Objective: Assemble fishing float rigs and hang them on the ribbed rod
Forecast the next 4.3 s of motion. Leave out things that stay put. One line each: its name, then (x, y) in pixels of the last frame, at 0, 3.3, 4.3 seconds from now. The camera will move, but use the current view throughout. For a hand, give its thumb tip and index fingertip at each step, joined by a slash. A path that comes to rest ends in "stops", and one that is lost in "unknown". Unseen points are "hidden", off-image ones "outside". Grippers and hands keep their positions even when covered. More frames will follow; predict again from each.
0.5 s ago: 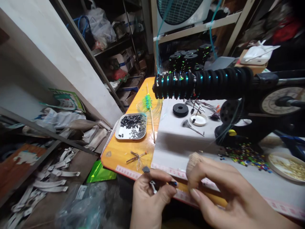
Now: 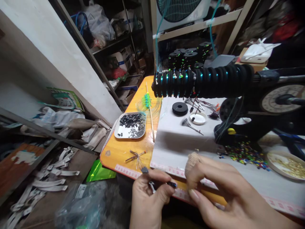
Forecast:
bundle of gray rubber stoppers: (145, 171) (166, 180) (169, 196)
left hand: (174, 184)/(165, 182) (173, 182)/(174, 190) (168, 192)/(172, 196)
right hand: (193, 190)/(200, 200) (185, 182)/(181, 194) (184, 186)/(182, 199)

